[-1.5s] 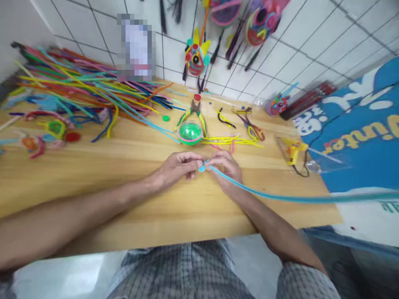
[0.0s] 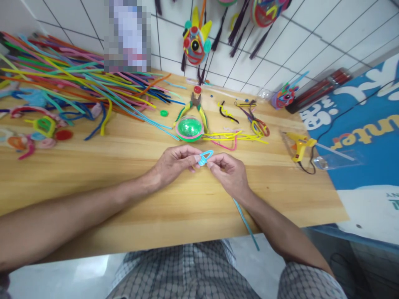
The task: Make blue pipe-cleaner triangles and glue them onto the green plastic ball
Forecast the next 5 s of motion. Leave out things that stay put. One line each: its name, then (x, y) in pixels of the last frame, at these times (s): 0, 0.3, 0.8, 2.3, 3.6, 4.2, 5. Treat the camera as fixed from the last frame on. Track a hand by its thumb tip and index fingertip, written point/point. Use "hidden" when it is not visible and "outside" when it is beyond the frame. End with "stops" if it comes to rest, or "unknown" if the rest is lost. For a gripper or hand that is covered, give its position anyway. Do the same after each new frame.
small blue pipe-cleaner triangle: (205, 158) (206, 158) (205, 158) (198, 148) stops
long light-blue pipe cleaner: (236, 203) (235, 203) (236, 203) (250, 196) stops
yellow hot glue gun: (302, 147) (302, 147) (302, 147) (296, 131) (219, 157) stops
left hand: (203, 159)/(203, 157) (205, 161)/(204, 158) (205, 163)/(205, 160) (200, 149)/(193, 151) stops
right hand: (209, 164)/(208, 165) (208, 164)/(208, 166) (209, 164)/(208, 165) (285, 135)/(286, 134) (227, 164)/(220, 155) stops

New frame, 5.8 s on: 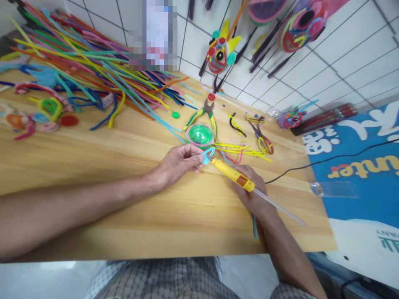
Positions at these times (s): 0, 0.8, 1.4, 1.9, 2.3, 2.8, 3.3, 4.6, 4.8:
small blue pipe-cleaner triangle: (208, 155) (210, 161) (210, 161) (210, 161) (210, 159) (211, 159) stops
long light-blue pipe cleaner: (254, 218) (254, 218) (258, 216) (247, 176) (232, 172) (232, 173) (230, 174) (253, 189) (253, 191)
yellow hot glue gun: (234, 175) (301, 165) stops
left hand: (210, 159)/(204, 158) (211, 166)/(204, 163) (211, 165)/(204, 162) (209, 165)/(204, 162) (209, 164)/(204, 161) (209, 164)/(205, 161) (210, 164)/(204, 162) (210, 166)/(205, 165) (210, 167)/(206, 165)
right hand: (233, 179)/(230, 169) (295, 163)/(295, 164) (232, 166)/(232, 163) (236, 168)/(233, 167) (223, 166)/(219, 168) (224, 168)/(221, 172) (222, 169)/(218, 169) (217, 167)/(216, 170) (215, 167)/(216, 169)

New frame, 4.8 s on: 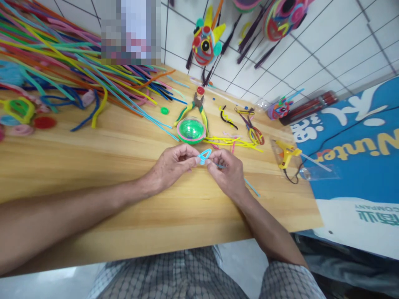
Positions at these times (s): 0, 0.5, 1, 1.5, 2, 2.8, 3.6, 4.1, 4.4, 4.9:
small blue pipe-cleaner triangle: (204, 156) (205, 158) (203, 160) (205, 159) (202, 166) (203, 162) (216, 146) (209, 140) (210, 144) (213, 144)
long light-blue pipe cleaner: (244, 180) (245, 183) (241, 179) (244, 181) (239, 164) (237, 162) outside (314, 130) (294, 113) (303, 114)
left hand: (203, 161)/(199, 160) (205, 164)/(201, 160) (204, 164)/(201, 163) (205, 166)/(201, 165) (201, 168)/(200, 172) (200, 164)/(199, 170) (223, 148)/(213, 149) (215, 143)/(211, 146) (215, 149)/(208, 153) (219, 153)/(210, 154)
right hand: (208, 160)/(209, 163) (207, 163)/(210, 166) (207, 165)/(208, 167) (208, 165)/(209, 168) (208, 169)/(207, 173) (208, 164)/(207, 161) (226, 145)/(221, 148) (216, 142)/(214, 144) (215, 147)/(215, 150) (217, 148)/(216, 153)

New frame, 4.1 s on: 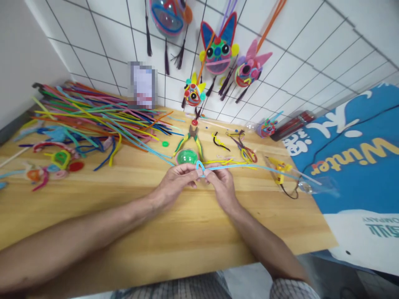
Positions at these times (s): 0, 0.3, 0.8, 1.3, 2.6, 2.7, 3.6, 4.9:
small blue pipe-cleaner triangle: (200, 169) (201, 172) (203, 172) (204, 173) (208, 171) (208, 171) (214, 175) (209, 180)
long light-blue pipe cleaner: (259, 166) (247, 154) (252, 155) (255, 155) (260, 161) (259, 159) (261, 165) (254, 165)
left hand: (204, 172)/(202, 173) (205, 177)/(201, 179) (207, 180)/(202, 180) (207, 182)/(205, 177) (202, 172)/(200, 175) (202, 171)/(201, 175) (202, 174)/(199, 178) (210, 190)/(204, 181)
right hand: (206, 170)/(205, 171) (206, 174)/(206, 176) (207, 175)/(207, 178) (208, 174)/(208, 177) (212, 171)/(212, 176) (212, 171)/(212, 176) (217, 175)/(217, 179) (213, 181)/(213, 184)

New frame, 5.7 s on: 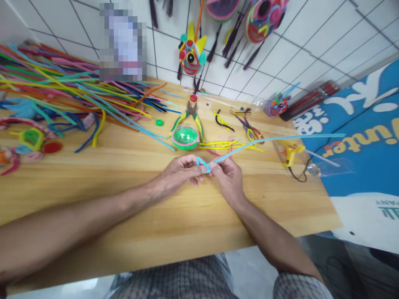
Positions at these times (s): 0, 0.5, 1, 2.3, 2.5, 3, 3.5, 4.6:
small blue pipe-cleaner triangle: (203, 165) (205, 168) (203, 164) (222, 165) (238, 169) (244, 171) (227, 167) (218, 162)
long light-blue pipe cleaner: (268, 140) (247, 125) (246, 134) (247, 124) (246, 161) (202, 211) (186, 202) (155, 148)
left hand: (210, 169)/(204, 168) (210, 171)/(205, 173) (209, 168)/(204, 168) (237, 181)/(236, 161) (257, 191)/(241, 174) (268, 192)/(234, 185) (242, 185)/(223, 177) (213, 172)/(208, 172)
right hand: (210, 164)/(211, 167) (209, 164)/(211, 169) (213, 168)/(210, 166) (237, 176)/(233, 175) (252, 179)/(249, 180) (264, 183)/(259, 180) (242, 170)/(238, 175) (222, 158)/(220, 167)

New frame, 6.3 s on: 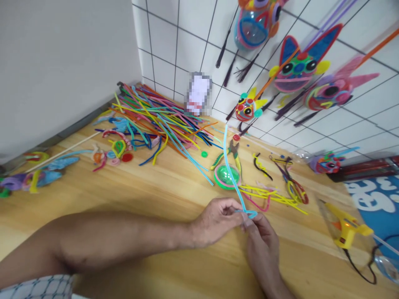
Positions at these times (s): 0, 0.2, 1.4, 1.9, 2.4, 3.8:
small blue pipe-cleaner triangle: (248, 213) (249, 216) (244, 222) (246, 223) (245, 215) (247, 219)
long light-blue pipe cleaner: (229, 170) (239, 174) (248, 174) (321, 207) outside outside
left hand: (261, 223)/(247, 220) (256, 220)/(247, 219) (250, 229)/(238, 227) (251, 228)/(240, 226) (247, 218)/(242, 217) (251, 218)/(246, 217)
right hand: (245, 219)/(244, 223) (244, 218)/(244, 223) (246, 214)/(244, 204) (253, 217)/(249, 215) (245, 229)/(240, 220) (246, 224)/(248, 222)

